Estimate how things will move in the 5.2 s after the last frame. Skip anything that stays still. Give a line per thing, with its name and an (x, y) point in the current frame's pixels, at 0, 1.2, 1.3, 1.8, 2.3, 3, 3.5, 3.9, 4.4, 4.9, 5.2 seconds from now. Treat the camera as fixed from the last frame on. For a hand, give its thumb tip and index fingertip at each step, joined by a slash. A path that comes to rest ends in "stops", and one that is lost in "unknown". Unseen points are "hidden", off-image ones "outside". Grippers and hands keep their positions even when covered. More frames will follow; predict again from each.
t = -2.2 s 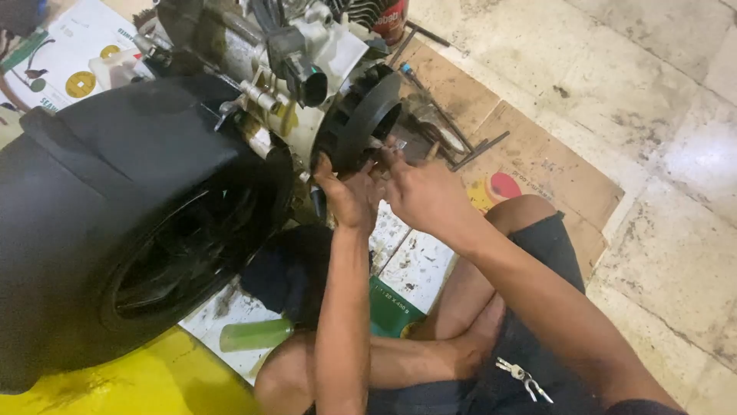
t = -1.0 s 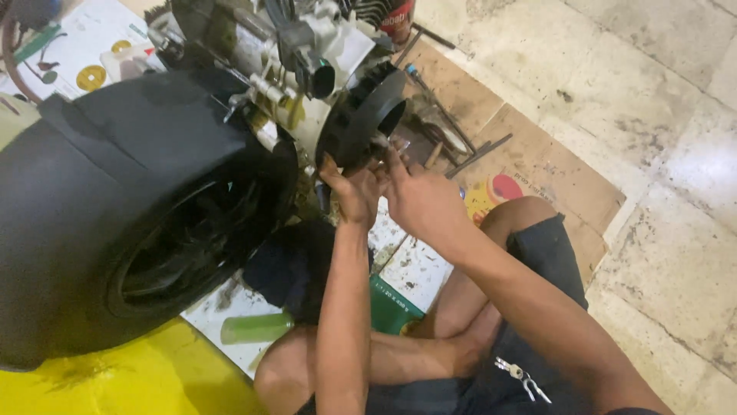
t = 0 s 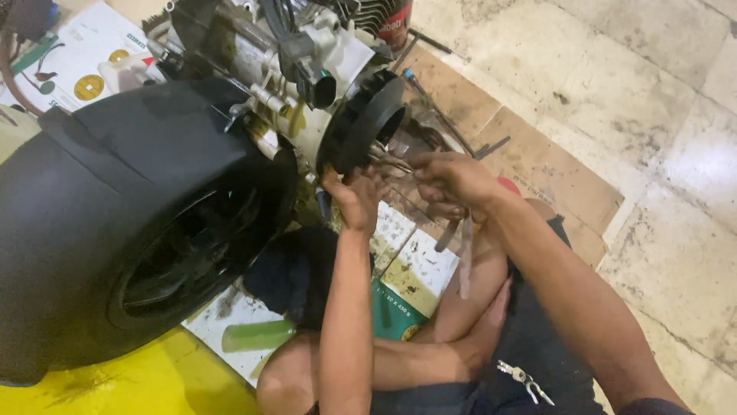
metal pliers: (400, 165) (396, 164) (397, 168) (399, 168) (395, 166) (391, 163) (390, 164) (395, 155) (383, 166) (388, 164) (387, 161)
left hand: (333, 162)/(370, 146) (323, 165)/(367, 155) (327, 165)/(358, 154) (326, 175)/(355, 160) (320, 176)/(354, 155) (322, 173)/(351, 159) (325, 172)/(342, 156) (336, 166)/(370, 152) (400, 197)/(380, 177) (360, 180)/(346, 150) (351, 180)/(341, 141)
right hand: (421, 174)/(405, 159) (406, 188)/(401, 166) (419, 169)/(406, 164) (415, 184)/(409, 169) (407, 183)/(417, 186) (408, 183)/(411, 181) (411, 200)/(415, 192) (414, 181)/(416, 179) (410, 201)/(404, 190) (405, 185)/(408, 189) (405, 190)/(411, 189)

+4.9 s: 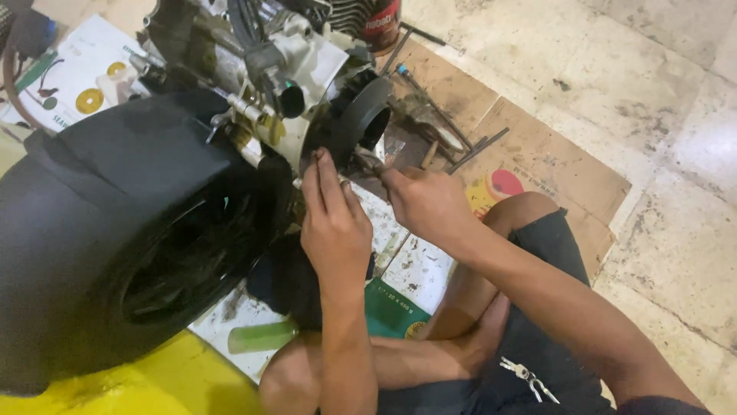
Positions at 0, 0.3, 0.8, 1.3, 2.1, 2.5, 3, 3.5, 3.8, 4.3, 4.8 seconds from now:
left hand: (341, 183)/(324, 154) (333, 183)/(318, 145) (339, 182)/(322, 141) (333, 180)/(321, 142) (352, 192)/(319, 160) (356, 152)/(359, 110) (345, 149)/(351, 114) (333, 167)/(349, 148) (350, 199)/(338, 180) (355, 209)/(330, 179) (345, 195)/(325, 172)

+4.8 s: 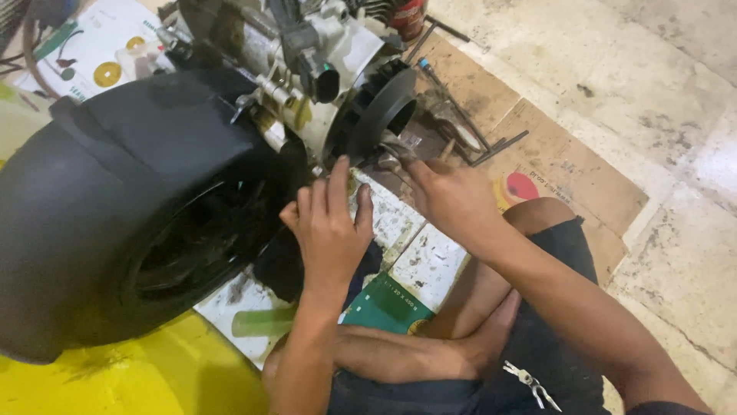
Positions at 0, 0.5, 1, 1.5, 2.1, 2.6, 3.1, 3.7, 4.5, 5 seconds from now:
left hand: (365, 186)/(346, 161) (363, 170)/(341, 142) (356, 168)/(340, 142) (353, 166)/(342, 146) (348, 170)/(345, 167) stops
right hand: (417, 182)/(414, 177) (415, 174)/(414, 169) (418, 190)/(424, 188) (407, 184)/(408, 184) (415, 175)/(412, 170) (411, 190)/(422, 187) (405, 190)/(407, 191) (411, 188)/(413, 185) (402, 183)/(404, 182) (407, 192)/(414, 192)

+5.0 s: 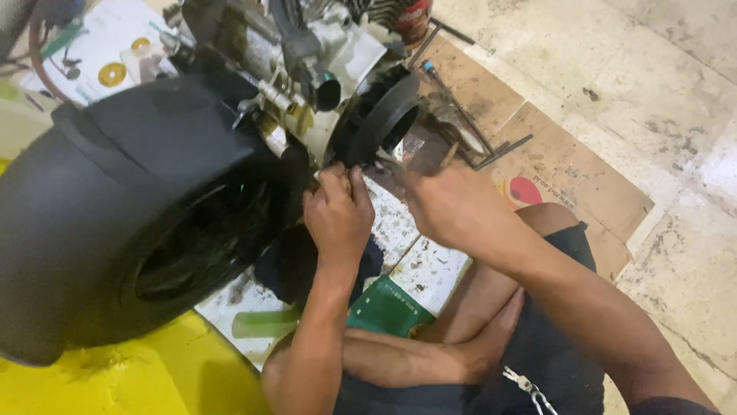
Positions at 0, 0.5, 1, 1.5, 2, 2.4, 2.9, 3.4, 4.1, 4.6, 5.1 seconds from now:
metal pliers: (389, 163) (388, 170) (385, 166) (392, 162) (398, 159) (397, 159) (392, 156) (397, 150) (399, 147) (391, 155) (393, 155)
black plastic engine cooling fan: (375, 119) (378, 118) (376, 118) (385, 104) (385, 111) (384, 114) (387, 110) (390, 104) (389, 104) (388, 105) (385, 109)
left hand: (353, 171)/(343, 173) (352, 172)/(344, 170) (352, 173)/(343, 171) (398, 138)/(407, 111) (381, 143)/(379, 118) (365, 162)/(374, 130) (366, 162)/(376, 126) (369, 154)/(375, 116) (376, 157)/(372, 129) (380, 157)/(369, 132) (376, 157)/(367, 135)
right hand: (407, 198)/(415, 197) (403, 197)/(404, 185) (405, 183)/(396, 176) (403, 189)/(409, 181) (412, 198)/(424, 197) (429, 198)/(423, 190) (424, 196)/(426, 195) (421, 182)/(412, 182) (431, 179)/(409, 155) (413, 199)/(414, 195) (413, 187)/(417, 185)

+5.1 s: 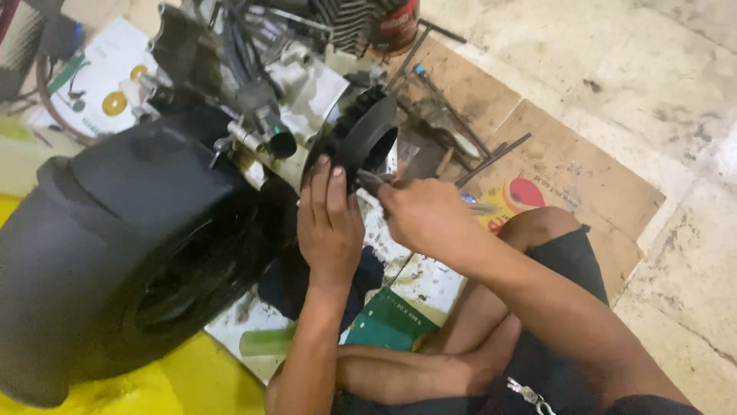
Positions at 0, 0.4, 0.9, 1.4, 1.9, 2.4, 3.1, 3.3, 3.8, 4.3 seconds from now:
metal pliers: (373, 181) (370, 183) (367, 184) (365, 186) (371, 181) (395, 179) (367, 188) (363, 191) (366, 188) (374, 194)
left hand: (353, 187)/(340, 169) (352, 185)/(341, 171) (352, 190)/(340, 174) (346, 195)/(337, 174) (347, 207)/(335, 187) (347, 206)/(339, 188) (353, 208)/(342, 192) (352, 206)/(341, 193) (357, 214)/(344, 210) (361, 214)/(345, 216)
right hand: (395, 212)/(400, 210) (390, 212)/(390, 220) (383, 206)/(394, 212) (387, 219)/(405, 226) (392, 213)/(397, 214) (423, 216)/(426, 222) (381, 215)/(393, 217) (382, 214)/(391, 217) (388, 217)/(388, 215) (388, 222)/(387, 216)

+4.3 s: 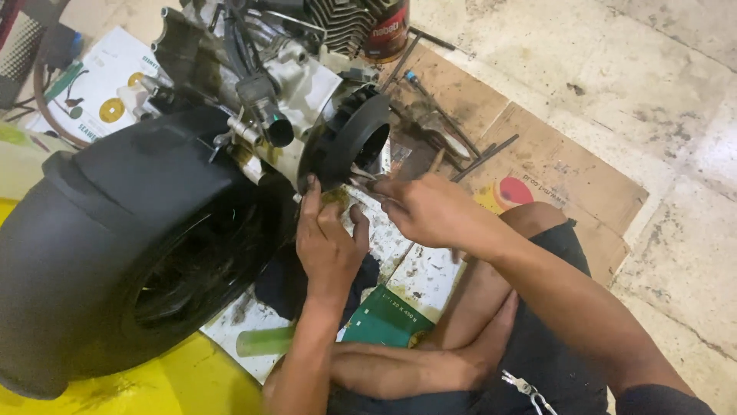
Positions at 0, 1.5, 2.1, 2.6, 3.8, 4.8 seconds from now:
left hand: (354, 205)/(339, 207) (355, 208)/(340, 212) (356, 211)/(340, 206) (345, 183)/(355, 161) (344, 177)/(341, 169) (347, 176)/(339, 183)
right hand: (380, 211)/(380, 206) (374, 191)/(367, 184) (382, 201)/(366, 190) (387, 191)/(372, 183) (376, 188)/(369, 174) (376, 213)/(369, 195)

